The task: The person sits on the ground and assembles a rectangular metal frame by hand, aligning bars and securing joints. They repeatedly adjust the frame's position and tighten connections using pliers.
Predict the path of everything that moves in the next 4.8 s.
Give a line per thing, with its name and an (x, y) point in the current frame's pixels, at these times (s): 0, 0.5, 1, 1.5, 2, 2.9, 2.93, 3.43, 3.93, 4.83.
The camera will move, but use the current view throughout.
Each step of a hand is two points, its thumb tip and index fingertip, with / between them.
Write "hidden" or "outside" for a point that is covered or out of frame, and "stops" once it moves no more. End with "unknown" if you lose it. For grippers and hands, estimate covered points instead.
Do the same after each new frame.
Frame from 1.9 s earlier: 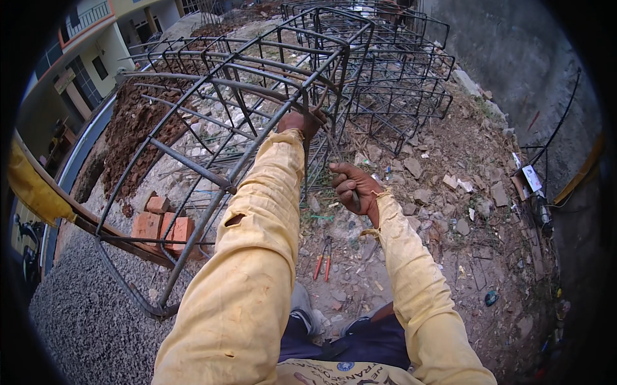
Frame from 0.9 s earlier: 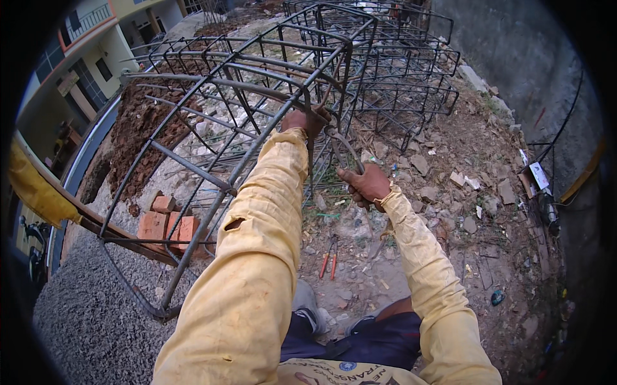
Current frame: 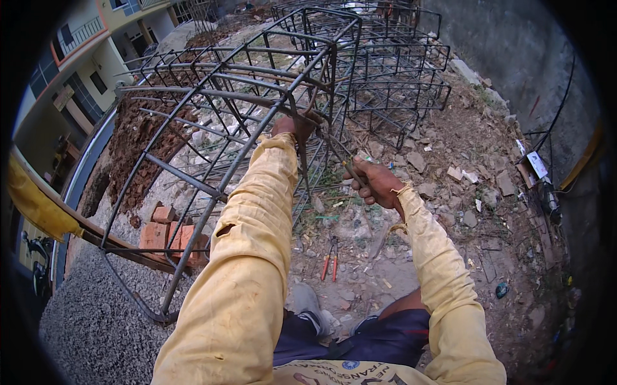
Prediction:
rectangular rebar cage frame: (239, 123) (238, 123) (239, 125) (239, 125) (240, 126) (234, 123) (236, 123) (236, 129) (231, 144) (261, 165)
long dark steel pincers: (342, 157) (344, 152) (346, 154) (343, 154) (342, 162) (363, 195) (364, 196) (400, 241) (398, 238) (337, 231)
left hand: (302, 122)/(300, 119) (302, 122)/(300, 120) (302, 122)/(299, 121) (301, 123)/(299, 121) (309, 123)/(312, 123) (305, 123)/(309, 120) (305, 122)/(309, 120) (282, 114)/(288, 107) (311, 141)/(300, 126) (367, 181)/(350, 163)
right hand: (358, 158)/(350, 179) (343, 176)/(356, 179) (353, 174)/(369, 156) (360, 158)/(350, 177) (354, 160)/(349, 178) (362, 215)/(355, 205) (366, 222)/(360, 210) (398, 248)/(393, 242) (395, 242)/(391, 235) (302, 180)/(307, 170)

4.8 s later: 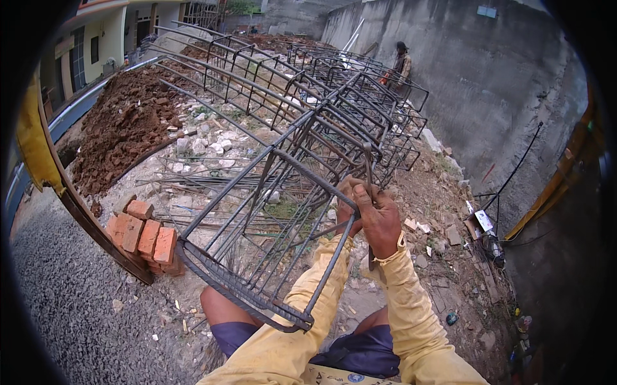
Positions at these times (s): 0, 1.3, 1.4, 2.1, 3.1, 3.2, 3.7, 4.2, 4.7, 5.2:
rectangular rebar cage frame: (289, 178) (345, 245) (348, 248) (370, 245) (374, 248) (375, 248) (367, 260) (345, 262) stops
long dark steel pincers: (372, 226) (408, 287) (409, 290) (405, 309) (378, 329) (374, 329) (370, 340) (379, 341) (396, 331) (399, 338)
left hand: (361, 207)/(348, 192) (264, 300)/(298, 307) (270, 300)/(306, 303) (316, 308)/(329, 320) (331, 305)/(347, 314) (333, 304)/(348, 313) (323, 305)/(336, 314) (303, 315)/(309, 320) (309, 318)/(306, 322) (322, 319)/(314, 321)
right hand: (357, 188)/(351, 185) (428, 256)/(421, 258) (428, 261)/(421, 262) (424, 287)/(423, 288) (393, 315)/(390, 316) (390, 316)/(387, 317) (385, 327)/(383, 328) (389, 330)/(387, 328) (396, 324)/(393, 325) (402, 328)/(401, 332)

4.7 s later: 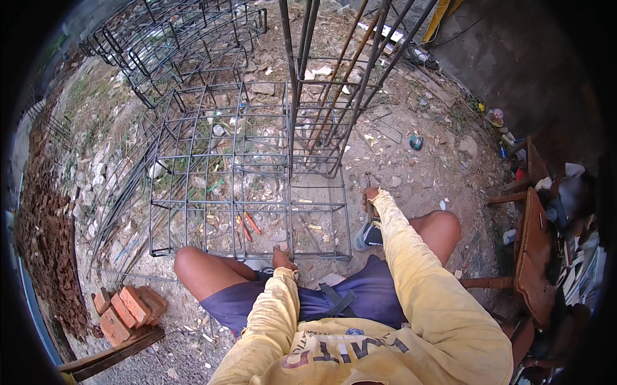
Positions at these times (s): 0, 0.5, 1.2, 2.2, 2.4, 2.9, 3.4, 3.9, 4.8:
rectangular rebar cage frame: (260, 173) (259, 174) (210, 188) (210, 188) (210, 188) (230, 176) (227, 188) (238, 186) (253, 189)
left hand: (278, 244)/(281, 247) (289, 236)/(286, 241) (296, 227)/(287, 242) (174, 243)/(164, 241) (148, 236)/(141, 239) (161, 208)/(155, 217) (162, 188)/(161, 198) (163, 186)/(166, 199) (167, 187)/(169, 198)
right hand: (365, 190)/(363, 193) (373, 192)/(375, 195) (375, 135)/(373, 115) (269, 198)/(272, 182) (266, 198)/(271, 188) (193, 175)/(193, 170) (162, 152)/(165, 150) (149, 141)/(151, 136) (154, 137)/(151, 130)

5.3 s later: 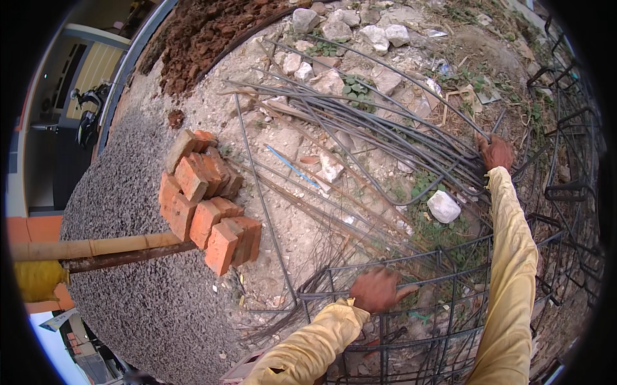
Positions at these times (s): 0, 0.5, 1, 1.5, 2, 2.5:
rectangular rebar cage frame: (424, 322) (427, 287) (438, 300) (455, 311) stops
long rebar rod with bent end: (405, 77) outside hidden hidden hidden hidden
left hand: (414, 289)/(394, 280) (414, 284)/(394, 277) (406, 288)/(398, 255) outside unknown
right hand: (481, 135)/(491, 137) (501, 108)/(506, 117) outside unknown

